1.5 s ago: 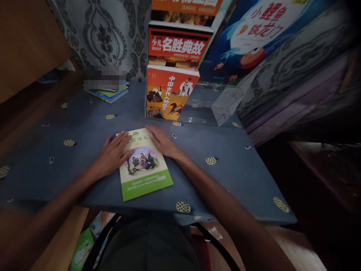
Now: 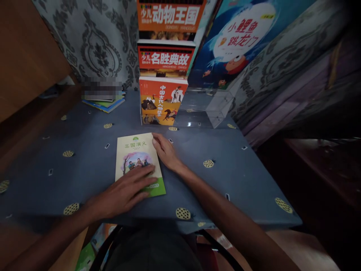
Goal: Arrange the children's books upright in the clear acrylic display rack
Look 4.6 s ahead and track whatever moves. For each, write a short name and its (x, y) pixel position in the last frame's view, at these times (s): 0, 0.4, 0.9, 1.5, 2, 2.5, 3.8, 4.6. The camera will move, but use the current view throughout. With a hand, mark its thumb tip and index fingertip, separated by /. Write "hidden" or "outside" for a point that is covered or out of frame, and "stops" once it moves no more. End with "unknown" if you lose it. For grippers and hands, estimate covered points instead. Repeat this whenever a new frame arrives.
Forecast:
left hand: (145, 190)/(157, 180) (141, 150)/(139, 152) (139, 145)/(136, 150) (132, 151)/(133, 148) (130, 153)/(132, 149) (130, 151)/(130, 149) (126, 157)/(124, 146) (124, 151)/(123, 144)
right hand: (152, 140)/(149, 135) (162, 146)/(158, 147) (137, 175)/(132, 155) (149, 161)/(144, 148) (160, 150)/(154, 145) (159, 152)/(152, 146) (138, 139)/(135, 137) (146, 160)/(144, 146)

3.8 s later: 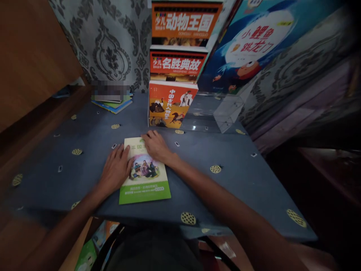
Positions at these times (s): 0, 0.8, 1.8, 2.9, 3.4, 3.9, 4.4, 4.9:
cream and green paperback book (三国演义): (144, 167) (144, 166) (156, 147) (157, 148) (156, 148) (156, 151) (172, 148) (179, 145)
left hand: (133, 158)/(131, 147) (131, 152)/(130, 145) (150, 148)/(150, 138) (149, 148)/(152, 139) (149, 148)/(151, 139) (150, 144)/(151, 139) (166, 145)/(163, 136) (172, 148)/(170, 146)
right hand: (145, 141)/(141, 138) (152, 162)/(150, 148) (169, 145)/(165, 141) (167, 145)/(164, 141) (167, 145)/(163, 142) (169, 145)/(166, 142) (191, 142)/(181, 133) (202, 153)/(191, 142)

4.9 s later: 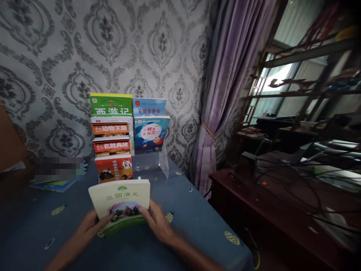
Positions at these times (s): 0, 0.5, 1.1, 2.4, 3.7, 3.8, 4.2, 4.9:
cream and green paperback book (三国演义): (121, 206) (126, 207) (128, 206) (158, 139) (150, 125) (151, 124) (152, 131) (151, 135)
left hand: (113, 213)/(117, 210) (109, 218)/(112, 218) (109, 218)/(112, 218) (141, 149)/(142, 146) (138, 121)/(133, 107) (138, 118)/(133, 103) (140, 119)/(143, 110) (137, 125)/(142, 118)
right hand: (139, 207)/(132, 200) (141, 214)/(138, 212) (141, 215)/(138, 214) (166, 147)/(165, 146) (160, 131)/(161, 133) (160, 130)/(162, 133) (159, 135)/(160, 138) (160, 140)/(161, 138)

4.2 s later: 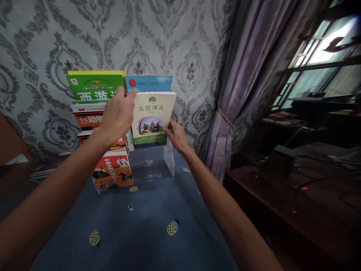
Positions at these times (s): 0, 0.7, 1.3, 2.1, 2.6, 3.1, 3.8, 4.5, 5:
cream and green paperback book (三国演义): (151, 120) (150, 125) (151, 125) (151, 125) (151, 126) (150, 127) (151, 125) stops
left hand: (132, 103)/(137, 91) (129, 113)/(136, 102) (145, 142)/(136, 132) stops
right hand: (161, 125)/(164, 129) (164, 131)/(165, 128) (163, 129)/(166, 124) (129, 105)/(125, 101) (130, 104)/(125, 101) (130, 103)/(126, 101) (130, 103)/(126, 102) (177, 116)/(175, 110) unknown

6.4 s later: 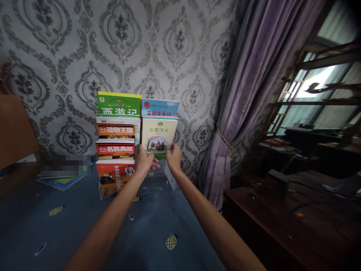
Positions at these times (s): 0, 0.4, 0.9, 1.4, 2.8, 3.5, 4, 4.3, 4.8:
left hand: (156, 153)/(144, 145) (155, 156)/(140, 145) (157, 157)/(146, 146) (157, 158)/(147, 148) (151, 205)/(151, 188) (151, 162)/(139, 147) (154, 157)/(141, 145) stops
right hand: (169, 151)/(169, 144) (169, 152)/(170, 143) (169, 151)/(172, 140) (169, 152)/(173, 140) (160, 178)/(155, 171) (176, 145)/(176, 137) (171, 144)/(171, 138) stops

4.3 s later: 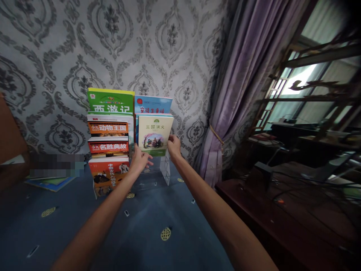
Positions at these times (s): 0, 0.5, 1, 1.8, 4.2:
left hand: (147, 153)/(136, 142) (148, 154)/(135, 142) (147, 155)/(136, 144) (155, 197)/(148, 181) (62, 176)/(61, 166)
right hand: (167, 141)/(165, 136) (166, 140)/(165, 135) (167, 142)/(163, 136) (158, 187)/(152, 186) outside

